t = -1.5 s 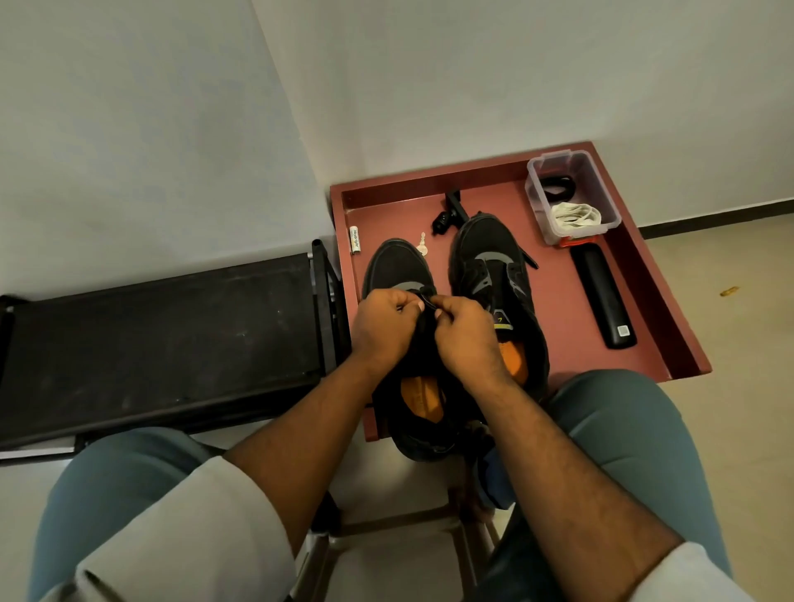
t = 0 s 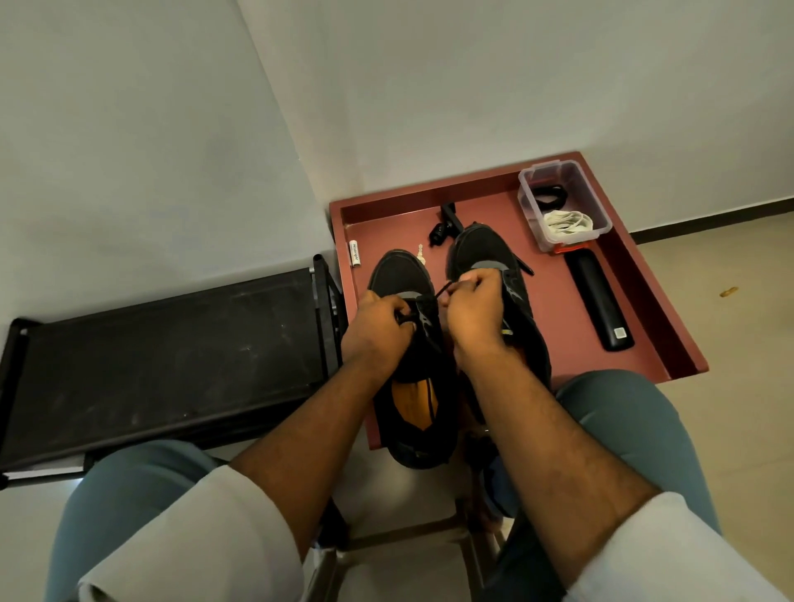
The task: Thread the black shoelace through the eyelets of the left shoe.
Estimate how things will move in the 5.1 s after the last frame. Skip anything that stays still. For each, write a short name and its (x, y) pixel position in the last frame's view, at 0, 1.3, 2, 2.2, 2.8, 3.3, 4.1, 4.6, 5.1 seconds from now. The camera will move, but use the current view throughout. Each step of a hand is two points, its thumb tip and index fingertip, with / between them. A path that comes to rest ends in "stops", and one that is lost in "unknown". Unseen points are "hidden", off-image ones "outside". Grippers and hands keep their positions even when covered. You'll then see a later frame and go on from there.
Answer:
black shoelace: (443, 290) (492, 283) (464, 300) (456, 302) (412, 423) (404, 353) (392, 339) (403, 306) (392, 311)
left hand: (413, 319)/(408, 305) (412, 316)/(403, 302) (420, 328)/(422, 335) (437, 366)/(430, 376) (363, 369)/(372, 407) (387, 373)/(387, 392) (380, 356)/(385, 363) (380, 317)/(378, 333) (373, 327)/(382, 344)
right hand: (469, 281)/(459, 275) (438, 321)/(428, 313) (476, 290)/(481, 266) (428, 344)/(420, 322) (414, 359)/(401, 316) (390, 392)/(372, 349) (400, 373)/(386, 311) (432, 303)/(428, 289) (402, 315)/(396, 315)

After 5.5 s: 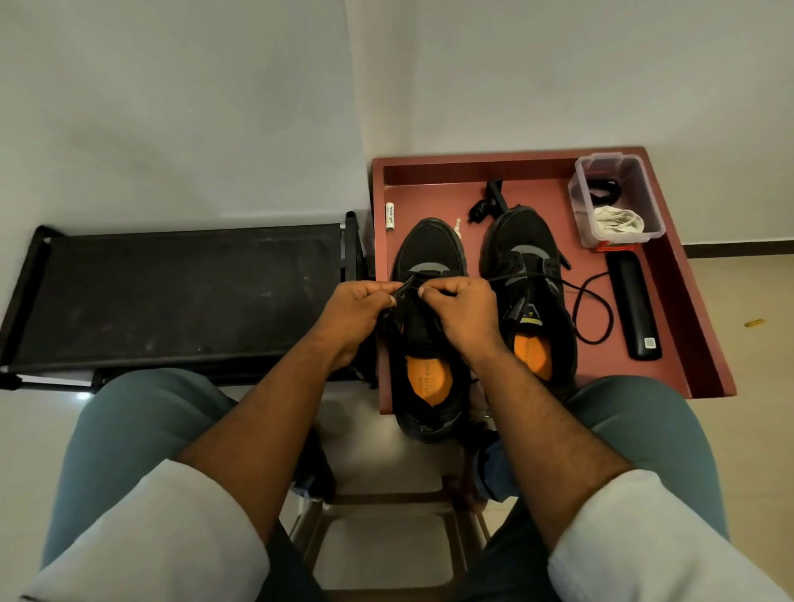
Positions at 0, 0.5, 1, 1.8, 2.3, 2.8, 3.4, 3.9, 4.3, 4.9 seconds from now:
black shoelace: (416, 284) (426, 283) (403, 297) (426, 293) (399, 293) (437, 293) (434, 297) (447, 298) (455, 311) (476, 308)
black shoe with orange insole: (428, 330) (431, 330) (432, 339) (434, 340) (433, 340) (433, 339) (437, 348) stops
left hand: (389, 300)/(406, 287) (414, 281)/(416, 284) (306, 280)/(282, 266) (364, 302)/(357, 272) (268, 289)/(269, 296) (412, 300)/(413, 301) (434, 269)/(448, 266) (324, 245)/(321, 260) (434, 314)/(437, 305) (460, 318)/(462, 296)
right hand: (422, 288)/(415, 284) (429, 290)/(421, 287) (431, 312)/(444, 286) (451, 319)/(451, 284) (468, 315)/(458, 292) (465, 315)/(463, 311) (445, 303)/(430, 299) (500, 306)/(489, 306) (477, 323)/(472, 319) (488, 313)/(491, 305)

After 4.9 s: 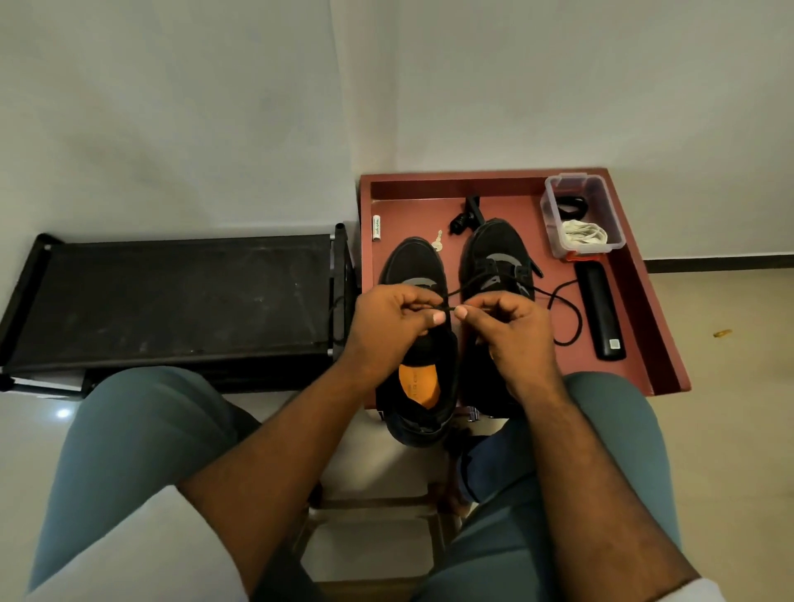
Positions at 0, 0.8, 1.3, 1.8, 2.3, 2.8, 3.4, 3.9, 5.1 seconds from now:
black shoelace: (450, 305) (442, 298) (446, 301) (445, 297) (504, 272) (458, 291) (465, 289) (458, 299) (450, 296)
left hand: (436, 315)/(438, 295) (425, 298)/(429, 307) (430, 303)/(432, 314) (431, 304)/(439, 312) (428, 310)/(431, 274) (428, 309)/(418, 253) (410, 303)/(398, 253) (418, 304)/(392, 267) (388, 316)/(385, 324)
right hand: (461, 310)/(464, 302) (449, 310)/(441, 306) (455, 308)/(445, 297) (453, 301)/(440, 304) (631, 252)/(629, 246) (463, 294)/(460, 285) (491, 281)/(491, 274) (475, 300)/(466, 285) (505, 287)/(506, 271)

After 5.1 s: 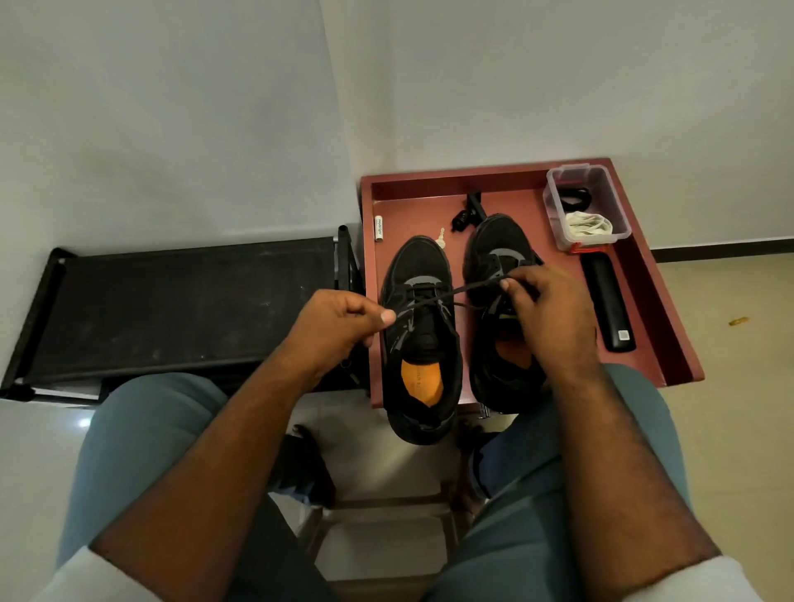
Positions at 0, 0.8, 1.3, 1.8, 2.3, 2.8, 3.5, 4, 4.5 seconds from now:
black shoelace: (453, 293) (455, 290) (448, 291) (448, 290) (447, 291) (392, 305) (409, 303) (392, 312) (401, 311)
left hand: (391, 315)/(389, 323) (421, 314)/(398, 241) (403, 314)/(406, 311) (389, 311)/(406, 302) (389, 307)/(398, 305) (258, 301)/(246, 288) (369, 309)/(362, 279) (308, 327)/(305, 328) (363, 332)/(365, 337)
right hand: (508, 281)/(508, 265) (416, 320)/(401, 304) (425, 302)/(423, 303) (410, 299)/(406, 304) (411, 309)/(401, 304) (426, 310)/(432, 285) (430, 324)/(442, 317) (441, 320)/(448, 318) (440, 323)/(447, 319)

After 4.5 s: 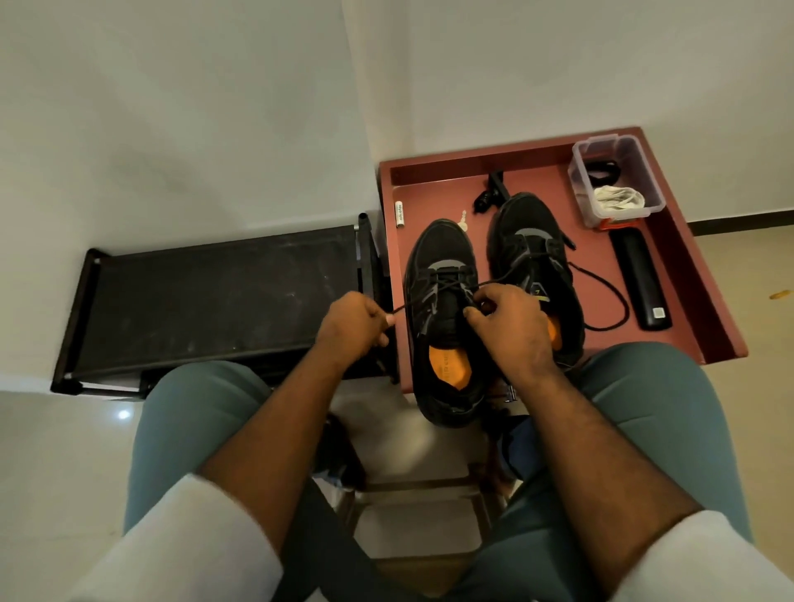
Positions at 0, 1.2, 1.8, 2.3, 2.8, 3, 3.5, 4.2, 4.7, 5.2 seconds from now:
black shoelace: (428, 295) (452, 288) (466, 283) (471, 290) (472, 291) (470, 290) (471, 287) (520, 281) (523, 274) (505, 279)
left hand: (390, 318)/(393, 323) (419, 298)/(422, 293) (443, 276)/(451, 285) (457, 297)/(462, 304) (465, 302)/(468, 301) (461, 295)/(465, 303) (461, 294)/(468, 296) (460, 294)/(451, 277) (462, 295)/(461, 273) (463, 301)/(469, 281)
right hand: (468, 306)/(475, 302) (479, 298)/(474, 299) (494, 259)/(487, 289) (486, 297)/(476, 292) (487, 296)/(475, 291) (483, 297)/(473, 291) (480, 290)/(470, 309) (623, 244)/(633, 233) (609, 246)/(618, 235) (565, 258)/(564, 254)

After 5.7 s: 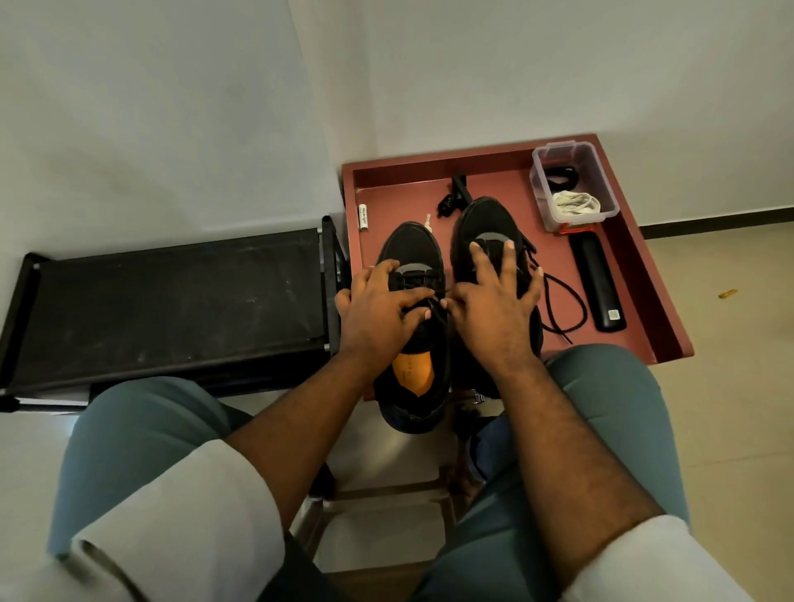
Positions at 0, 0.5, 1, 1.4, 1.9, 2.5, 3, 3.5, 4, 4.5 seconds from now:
black shoelace: (447, 295) (426, 285) (432, 282) (450, 289) (438, 287) (414, 302) (413, 298) (400, 302) (400, 301) (355, 311)
left hand: (425, 309)/(429, 284) (392, 292)/(392, 282) (435, 291)/(469, 297) (414, 297)/(416, 321) (369, 305)/(375, 321) (401, 307)/(399, 259) (396, 316)/(404, 311) (381, 313)/(393, 303) (385, 304)/(390, 305) (243, 334)/(246, 324)
right hand: (444, 301)/(450, 301) (456, 285)/(460, 276) (436, 269)/(425, 243) (506, 259)/(508, 245) (499, 271)/(497, 253) (407, 322)/(395, 286) (415, 306)/(416, 299) (408, 312)/(409, 308) (403, 310)/(403, 304) (425, 319)/(414, 291)

